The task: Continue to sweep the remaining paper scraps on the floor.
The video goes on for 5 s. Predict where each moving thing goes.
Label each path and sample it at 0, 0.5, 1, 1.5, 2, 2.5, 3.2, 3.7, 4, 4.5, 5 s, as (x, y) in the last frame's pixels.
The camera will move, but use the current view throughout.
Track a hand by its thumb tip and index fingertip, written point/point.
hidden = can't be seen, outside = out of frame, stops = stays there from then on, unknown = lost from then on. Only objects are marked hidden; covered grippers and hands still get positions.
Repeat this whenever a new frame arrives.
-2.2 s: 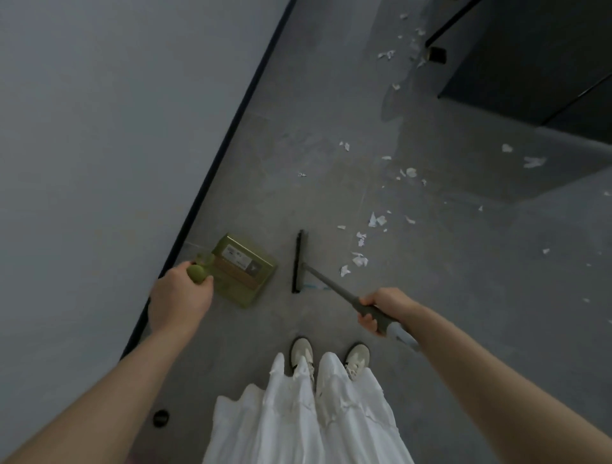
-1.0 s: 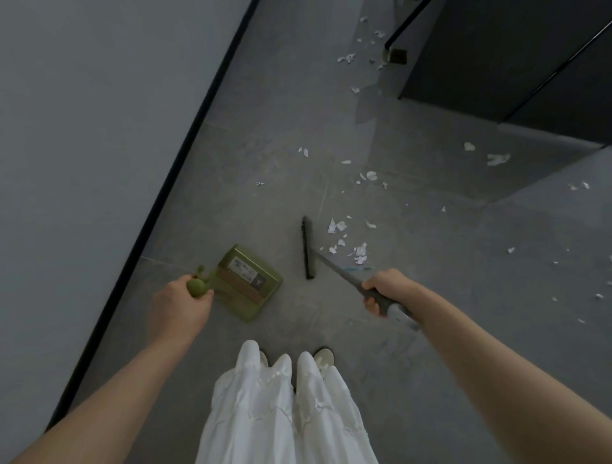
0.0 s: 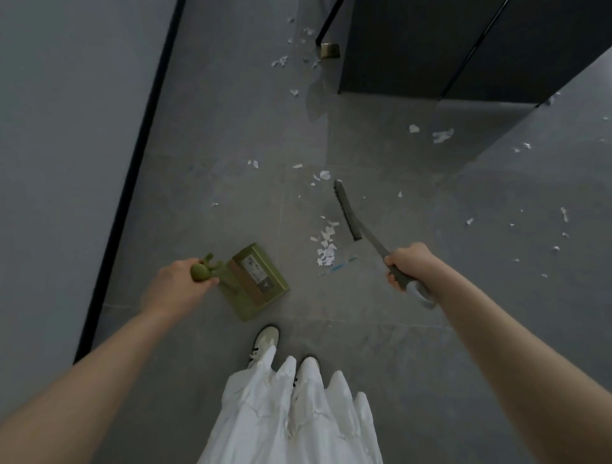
green long-handled dustpan: (251, 281) (254, 252) (262, 246) (260, 243) (252, 248) (252, 242) (256, 250) (257, 259) (270, 256) (311, 235) (379, 202)
grey broom: (371, 239) (339, 251) (352, 267) (325, 279) (292, 274) (308, 242) (332, 293) (328, 325) (317, 289) (362, 270) (458, 267)
pile of white paper scraps: (327, 247) (314, 234) (299, 231) (299, 231) (254, 236) (259, 236) (264, 244) (268, 253) (280, 251) (315, 230) (368, 199)
light blue strip of litter: (335, 268) (335, 268) (335, 268) (316, 273) (297, 278) (293, 276) (294, 274) (290, 288) (298, 287) (323, 255) (347, 224)
left hand: (218, 277)/(208, 274) (236, 237)/(227, 236) (234, 234)/(224, 238) (224, 240)/(219, 244) (216, 242)/(211, 246) (214, 242)/(207, 245) (216, 244)/(213, 247) (220, 245)/(220, 243) (237, 246)/(237, 245) (279, 225)/(274, 231) (336, 183)/(329, 193)
right hand: (392, 264)/(391, 268) (361, 299)/(363, 303) (355, 315)/(355, 324) (320, 321)/(321, 329) (308, 328)/(304, 335) (312, 287)/(316, 288) (349, 342)/(343, 354) (320, 361)/(312, 361) (313, 328)/(311, 323) (367, 314)/(361, 315) (468, 298)/(466, 307)

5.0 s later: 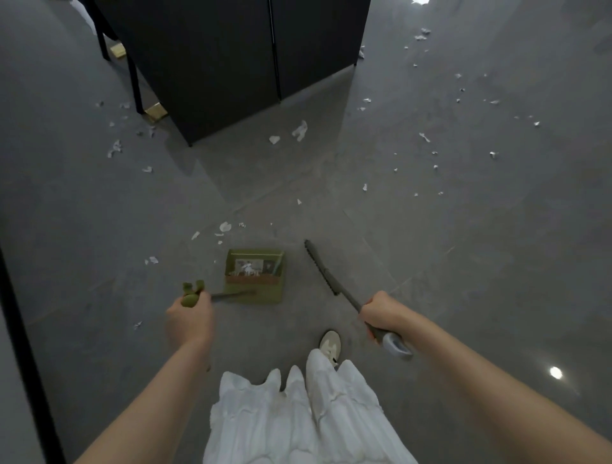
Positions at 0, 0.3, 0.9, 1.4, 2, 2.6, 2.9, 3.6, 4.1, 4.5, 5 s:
green long-handled dustpan: (253, 277) (265, 238) (269, 163) (317, 139) (395, 114) (442, 96) (458, 81) (462, 27) (459, 1) outside outside
grey broom: (346, 295) (343, 277) (347, 180) (415, 152) (459, 145) (517, 111) (535, 117) (520, 61) (507, 35) (503, 40) (590, 13)
pile of white paper scraps: (250, 269) (255, 234) (260, 168) (305, 147) (375, 124) (417, 108) (432, 94) (440, 45) (435, 21) (445, 16) (484, 19)
cluster of crumpled paper scraps: hidden hidden hidden hidden (421, 173) (421, 173) (421, 173) (421, 173) (421, 173) (421, 173) (479, 121)
light blue strip of litter: (269, 261) (282, 227) hidden hidden hidden hidden hidden (457, 52) (452, 28) (462, 23) (501, 25)
left hand: (201, 293)/(202, 304) (215, 252)/(216, 267) (223, 172)/(222, 188) (277, 139)/(274, 152) (357, 111)/(355, 124) (407, 90)/(404, 104) (424, 73)/(423, 83) (432, 17)/(428, 26) outside outside outside
right hand: (368, 316)/(370, 329) (376, 293)/(379, 302) (374, 197)/(376, 200) (419, 168)/(422, 175) (495, 156)/(501, 153) (534, 127)/(534, 130) (538, 132)/(532, 132) (519, 70)/(526, 61) (523, 50)/(529, 43) (526, 54)/(529, 48) (610, 26)/outside

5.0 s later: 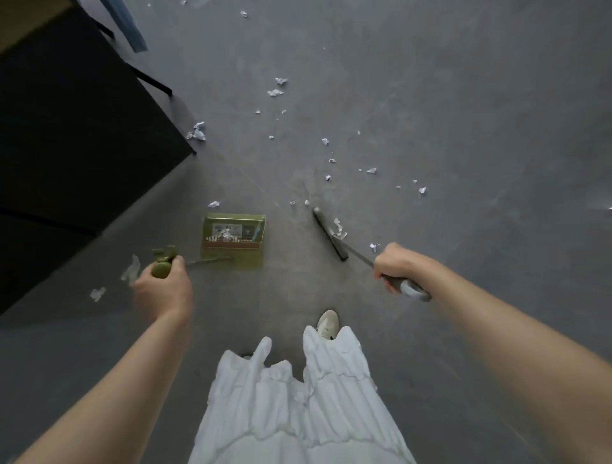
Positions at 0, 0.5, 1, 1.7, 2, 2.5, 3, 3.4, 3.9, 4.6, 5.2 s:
green long-handled dustpan: (232, 243) (298, 202) (330, 175) (345, 115) (346, 76) (364, 37) (379, 19) (355, 8) outside outside outside
grey broom: (352, 250) (405, 244) (440, 211) (473, 158) (449, 96) (455, 49) (457, 33) (430, 2) (415, 8) outside outside
pile of white paper scraps: (226, 233) (294, 193) (327, 166) (341, 107) (343, 68) (360, 31) (374, 12) (349, 2) outside outside outside
cluster of crumpled paper scraps: (339, 231) (358, 215) (400, 170) (400, 170) (405, 153) (394, 69) (394, 69) (380, 77) (365, 86) (365, 86) (404, 12)
light blue strip of litter: (257, 232) (322, 196) (353, 170) (366, 110) (366, 71) (382, 31) (394, 9) outside outside outside outside
left hand: (175, 255)/(171, 265) (242, 206)/(235, 218) (280, 173)/(272, 184) (301, 110)/(294, 125) (305, 70)/(299, 87) (327, 33)/(322, 51) (346, 22)/(344, 38) (321, 13)/(321, 30) outside/(302, 17) outside/(343, 10) outside/(398, 6)
right hand: (380, 276)/(382, 285) (447, 267)/(451, 275) (469, 242)/(471, 247) (482, 168)/(482, 161) (455, 106)/(457, 97) (467, 63)/(469, 53) (458, 22)/(460, 11) (435, 9)/(435, 0) (446, 8)/(448, 10) outside outside

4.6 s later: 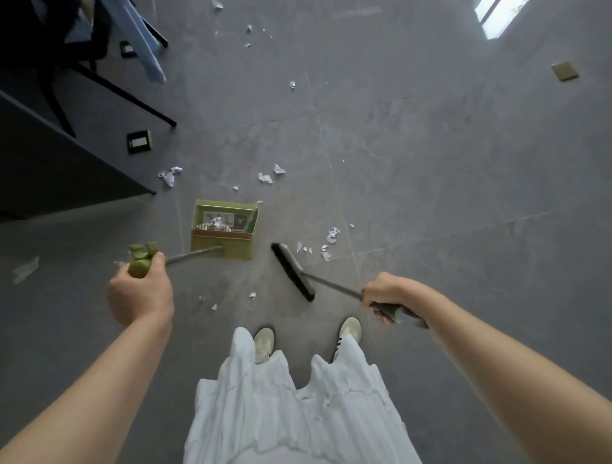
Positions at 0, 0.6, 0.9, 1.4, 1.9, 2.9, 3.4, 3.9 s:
green long-handled dustpan: (224, 231) (301, 249) (329, 252) (341, 245) stops
grey broom: (325, 282) (404, 247) (427, 217) (422, 230) (390, 248) (417, 231) (396, 233) (406, 226)
pile of white paper scraps: (218, 224) (297, 240) (327, 243) (340, 238) hidden hidden hidden hidden
cluster of crumpled paper scraps: (329, 242) (361, 227) (376, 216) (376, 216) (346, 232) (341, 236) stops
light blue strip of litter: (250, 222) (326, 248) (352, 259) (363, 252) hidden hidden hidden hidden
left hand: (157, 250)/(155, 268) (242, 283)/(234, 296) (279, 269)/(267, 270) (302, 249)/(293, 252) (307, 248)/(302, 255) (310, 247)/(305, 257) (309, 247)/(304, 255) (313, 255)/(311, 267)
right hand: (370, 305)/(372, 305) (439, 262)/(444, 261) (465, 235)/(471, 239) (447, 256)/(444, 261) (427, 273)/(421, 277) (431, 259)/(435, 260) (428, 256)/(423, 259) (432, 251)/(432, 255)

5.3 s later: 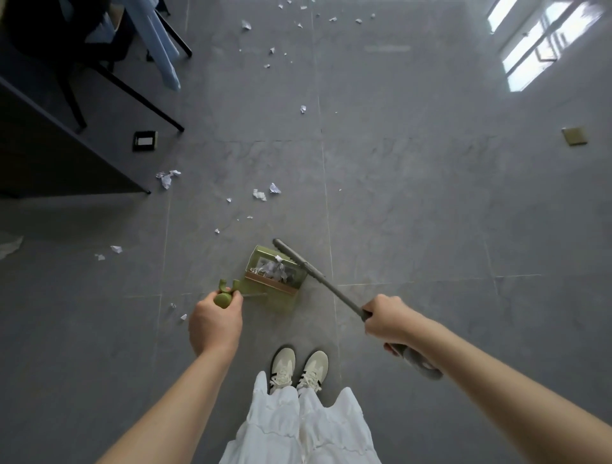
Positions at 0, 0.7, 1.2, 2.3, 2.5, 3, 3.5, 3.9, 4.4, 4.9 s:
green long-handled dustpan: (273, 278) (264, 164) (270, 77) outside outside outside outside outside outside outside
grey broom: (330, 286) (361, 222) (309, 166) (419, 82) (415, 68) (392, 7) (353, 13) outside outside outside
cluster of crumpled paper scraps: (275, 270) (263, 163) (266, 89) (327, 5) outside outside outside outside outside outside
left hand: (235, 291)/(232, 307) (224, 175)/(225, 192) (227, 82)/(227, 101) outside/(303, 3) outside outside outside outside outside outside
right hand: (377, 320)/(371, 328) (393, 240)/(390, 244) (340, 180)/(345, 179) (473, 71)/(468, 79) (465, 60)/(462, 68) (428, 7)/(426, 16) (391, 8)/(391, 14) outside outside outside

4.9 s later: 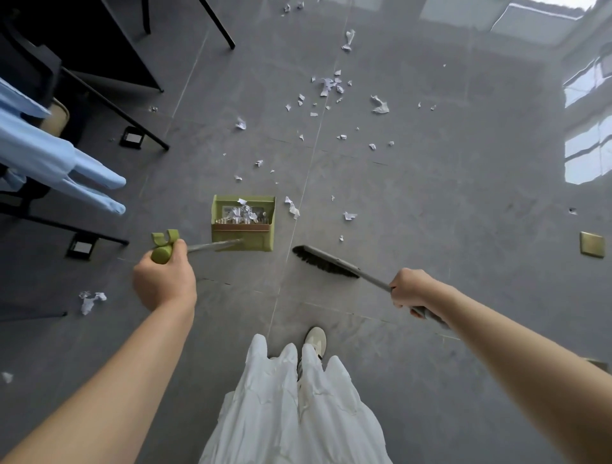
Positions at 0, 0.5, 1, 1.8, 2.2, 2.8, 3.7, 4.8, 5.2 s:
green long-handled dustpan: (243, 225) (254, 192) (235, 125) (203, 47) (211, 47) (270, 39) outside outside outside
grey broom: (357, 271) (374, 209) (370, 180) (290, 116) (260, 137) (345, 101) (392, 56) (436, 10) (490, 24)
cluster of crumpled paper scraps: (242, 214) (253, 182) (236, 117) (203, 38) (212, 38) (271, 30) outside outside outside
left hand: (178, 240)/(178, 257) (193, 205)/(193, 223) (176, 129)/(175, 148) (146, 47)/(149, 64) (150, 45)/(152, 63) (219, 36)/(219, 55) outside/(303, 8) outside outside
right hand: (405, 300)/(400, 302) (404, 238)/(400, 244) (355, 199)/(352, 194) (301, 139)/(306, 136) (289, 154)/(292, 158) (375, 115)/(376, 111) (417, 70)/(422, 66) (455, 26)/(460, 23) (509, 30)/(508, 30)

